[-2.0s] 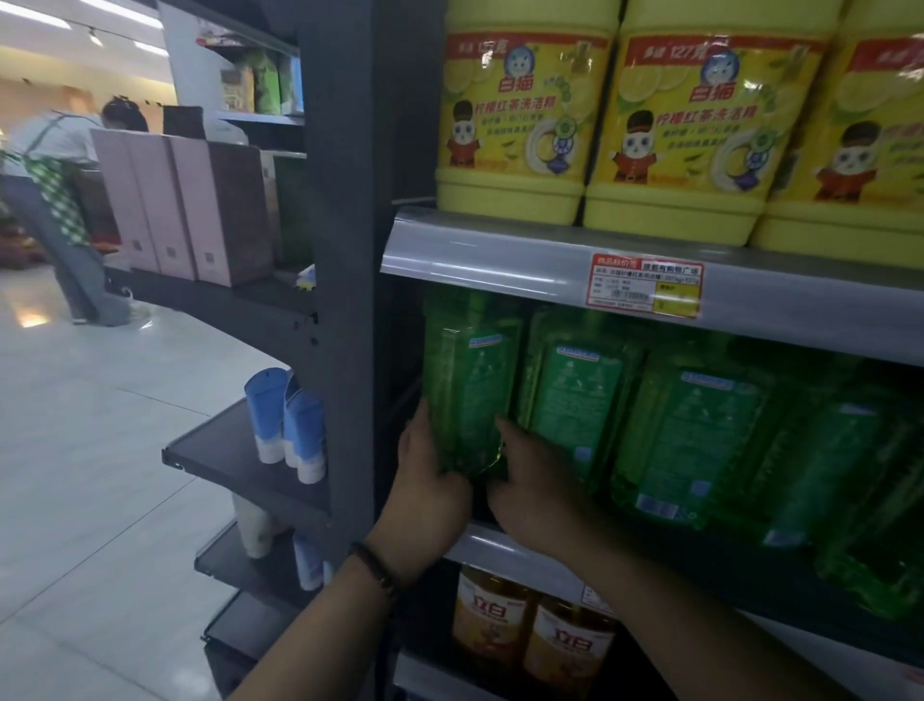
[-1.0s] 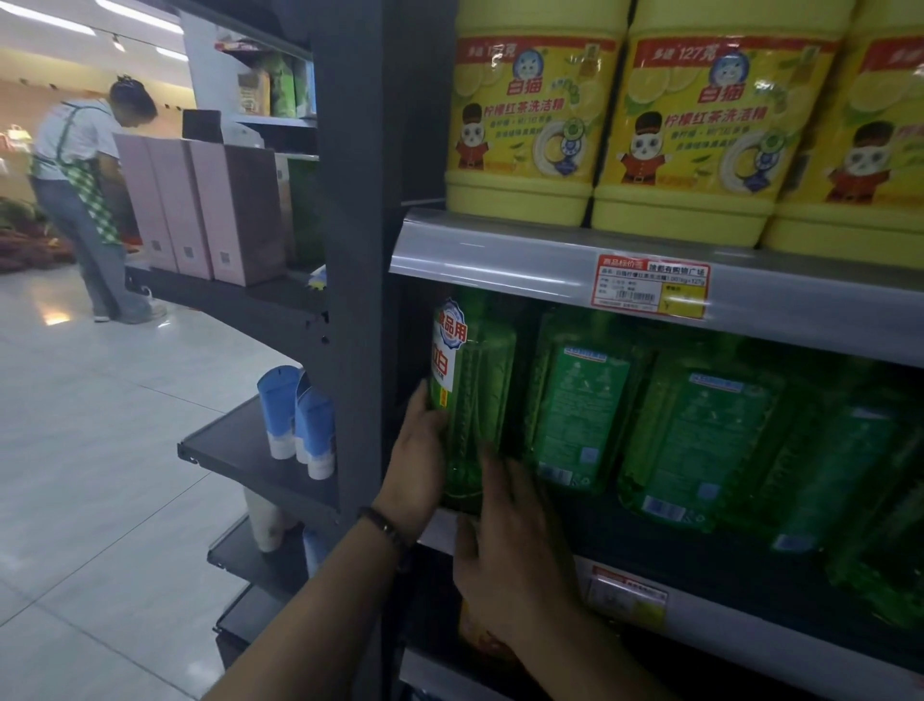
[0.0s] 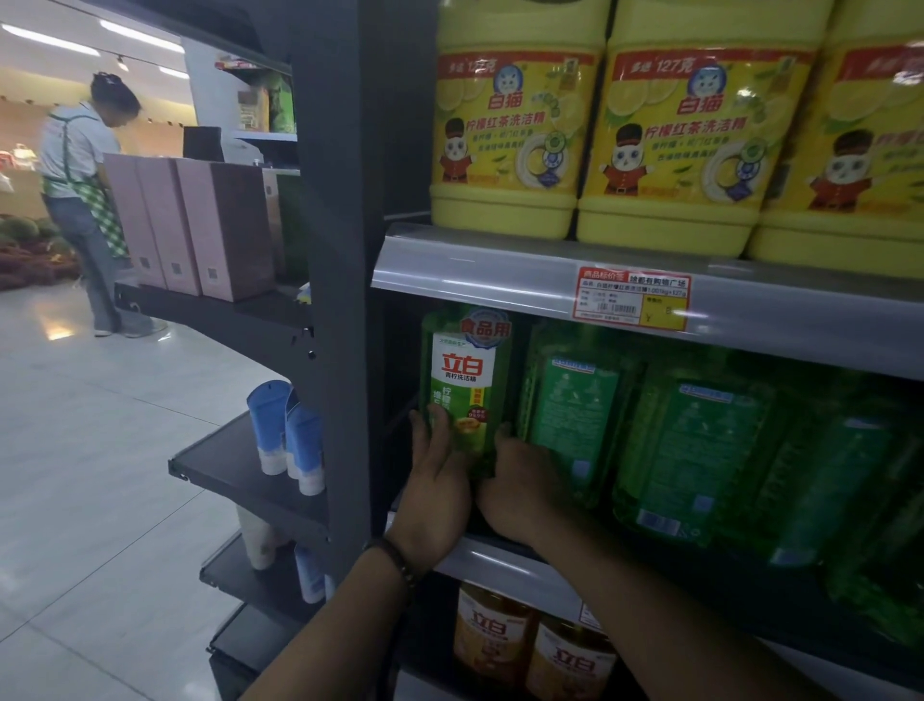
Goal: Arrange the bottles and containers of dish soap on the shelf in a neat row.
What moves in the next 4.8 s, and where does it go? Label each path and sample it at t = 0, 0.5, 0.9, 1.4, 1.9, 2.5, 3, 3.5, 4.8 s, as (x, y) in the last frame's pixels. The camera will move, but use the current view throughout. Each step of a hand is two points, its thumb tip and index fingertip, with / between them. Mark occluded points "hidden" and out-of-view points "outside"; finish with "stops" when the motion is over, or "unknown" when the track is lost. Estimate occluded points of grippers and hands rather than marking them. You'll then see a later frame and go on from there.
green dish soap bottle: (572, 412) (572, 412) (572, 412) (579, 412) (552, 424) (560, 425) (552, 418) stops
left hand: (464, 451)/(438, 400) (446, 481)/(479, 433) (540, 466)/(546, 402) (582, 457)/(570, 386) (512, 501)/(546, 434) (524, 467)/(546, 405) (510, 491)/(506, 409) (523, 492)/(524, 426) (688, 517)/(728, 440)
right hand: (474, 469)/(501, 421) (498, 476)/(485, 458) (582, 498)/(622, 446) (565, 502)/(599, 438) (532, 541)/(545, 456) (522, 552)/(579, 456) (557, 525)/(563, 430) (596, 514)/(577, 451) (667, 563)/(696, 474)

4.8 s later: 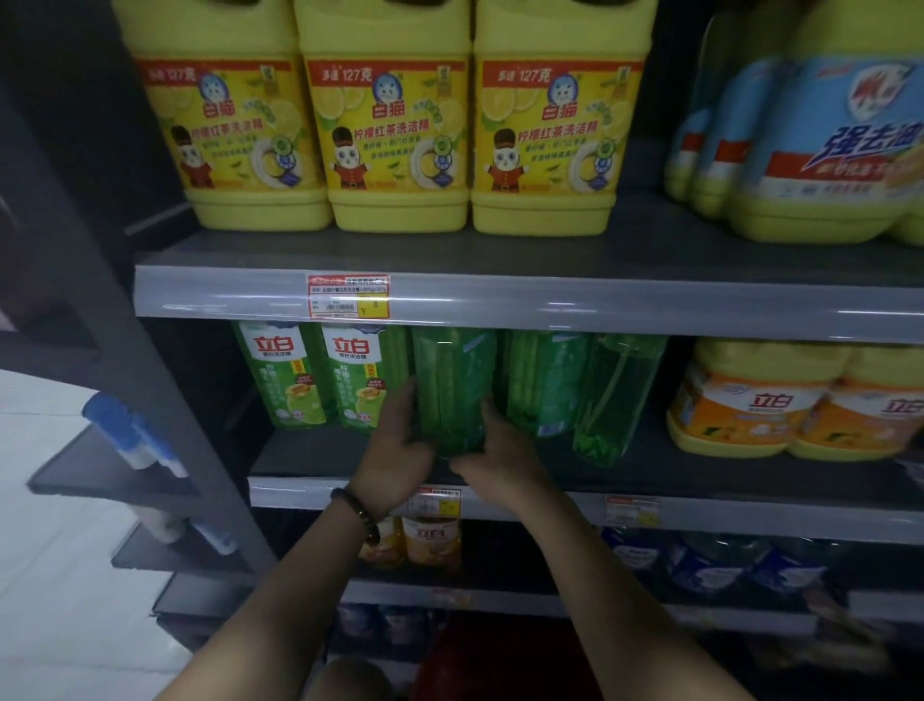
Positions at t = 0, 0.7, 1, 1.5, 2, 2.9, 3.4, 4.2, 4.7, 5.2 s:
green dish soap bottle: (544, 383) (544, 383) (544, 383) (544, 383) (544, 383) (544, 383) (554, 387) (540, 393) (544, 399) (541, 407)
left hand: (451, 431)/(461, 377) (419, 342)/(456, 354) (418, 366)/(455, 366) (435, 437)/(413, 391) (436, 437)/(422, 386) (490, 423)/(493, 381) (520, 400)/(535, 355) (498, 429)/(529, 389) (507, 415)/(536, 381) (511, 420)/(519, 381)
right hand: (450, 463)/(479, 390) (431, 485)/(473, 412) (435, 487)/(489, 404) (451, 461)/(457, 404) (457, 439)/(469, 368) (556, 460)/(560, 410) (555, 443)/(574, 386) (502, 441)/(526, 416) (509, 428)/(546, 415) (546, 442)/(560, 414)

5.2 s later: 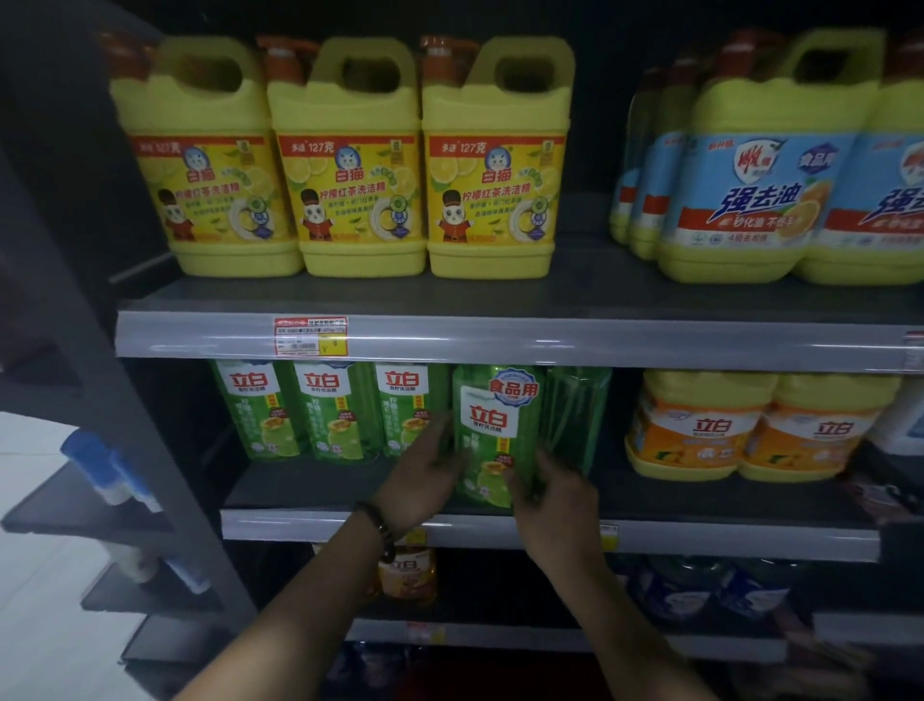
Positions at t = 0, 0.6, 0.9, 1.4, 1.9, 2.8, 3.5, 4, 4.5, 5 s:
green dish soap bottle: (497, 435) (382, 437) (307, 438) (255, 431) (238, 431) stops
green dish soap bottle: (576, 418) (576, 418) (576, 418) (576, 418) (576, 418) (576, 418) (568, 429) (574, 424) (574, 427) (546, 434)
left hand: (468, 448)/(476, 412) (360, 496)/(353, 428) (283, 513)/(278, 427) (237, 531)/(232, 448) (238, 526)/(225, 452) (425, 486)/(442, 463) (541, 474)/(554, 415) (531, 468)/(558, 439) (564, 465)/(563, 418) (548, 477)/(554, 425)
right hand: (503, 469)/(518, 442) (422, 485)/(404, 437) (356, 484)/(340, 432) (276, 479)/(290, 430) (250, 485)/(272, 424) (509, 481)/(525, 451) (553, 486)/(578, 438) (557, 454)/(595, 430) (573, 454)/(603, 428) (558, 468)/(563, 432)

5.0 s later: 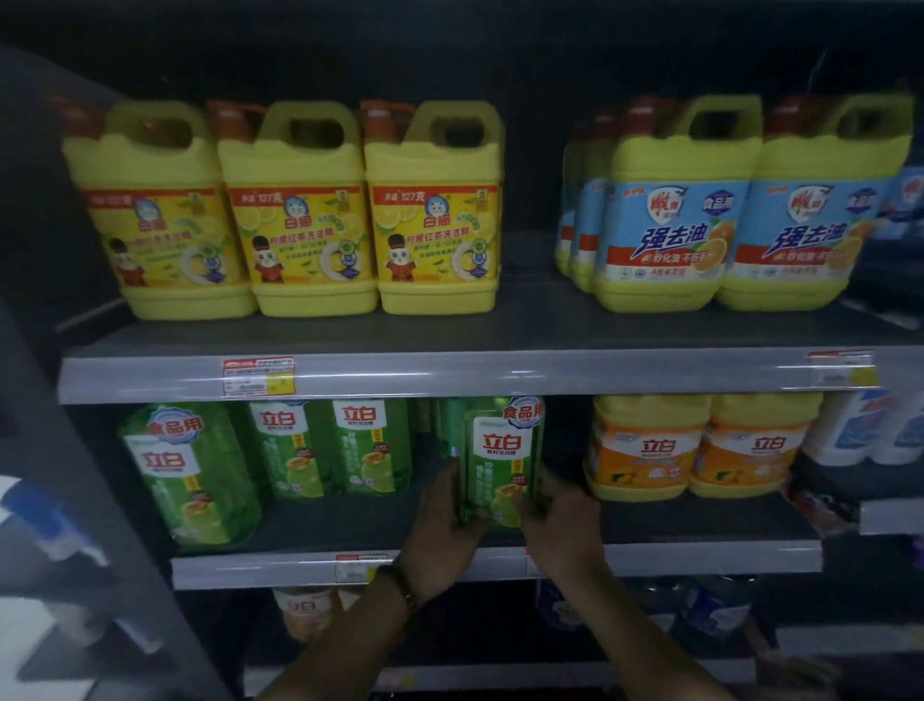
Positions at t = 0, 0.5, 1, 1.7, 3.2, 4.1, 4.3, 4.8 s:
green dish soap bottle: (501, 461) (396, 469) (304, 472) (274, 475) stops
green dish soap bottle: (449, 426) (449, 426) (449, 426) (449, 426) (462, 437) (472, 458) (470, 456) (450, 464)
left hand: (500, 504)/(503, 453) (388, 522)/(371, 473) (308, 542)/(280, 491) (289, 557)/(237, 494) (418, 580)/(448, 505) (501, 495)/(462, 459) (496, 487)/(459, 438) (438, 502)/(423, 473)
right hand: (514, 495)/(518, 459) (412, 500)/(416, 468) (324, 508)/(328, 486) (290, 512)/(298, 489) (457, 468)/(473, 441) (472, 531)/(481, 535) (477, 528)/(482, 537) (464, 499)/(468, 465)

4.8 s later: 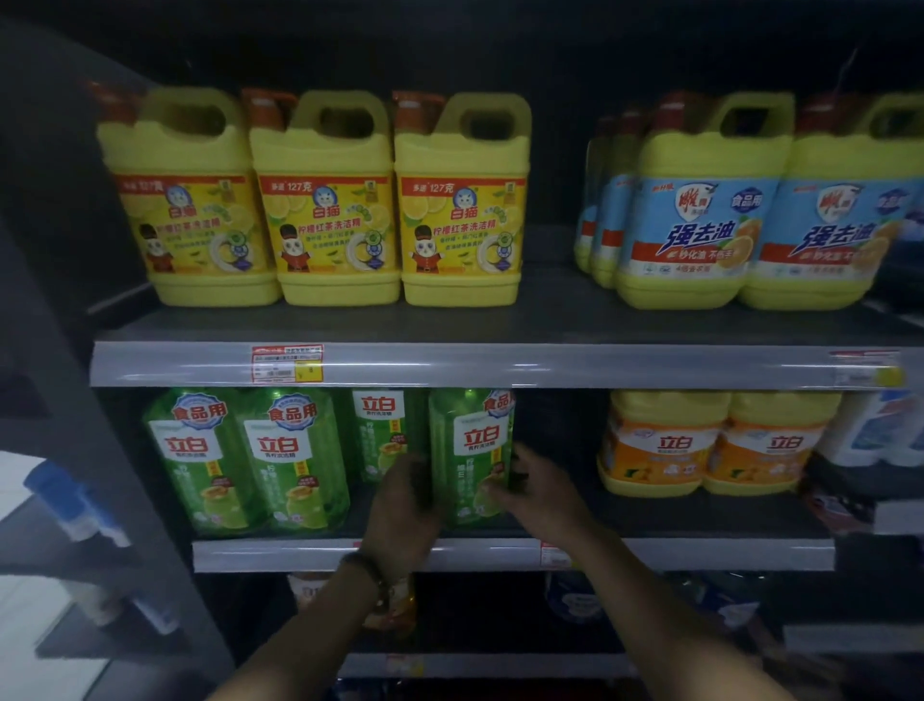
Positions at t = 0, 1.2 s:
green dish soap bottle: (471, 455) (375, 456)
left hand: (458, 492)/(442, 464) (378, 535)/(363, 488)
right hand: (482, 490)/(486, 457) (380, 504)/(406, 482)

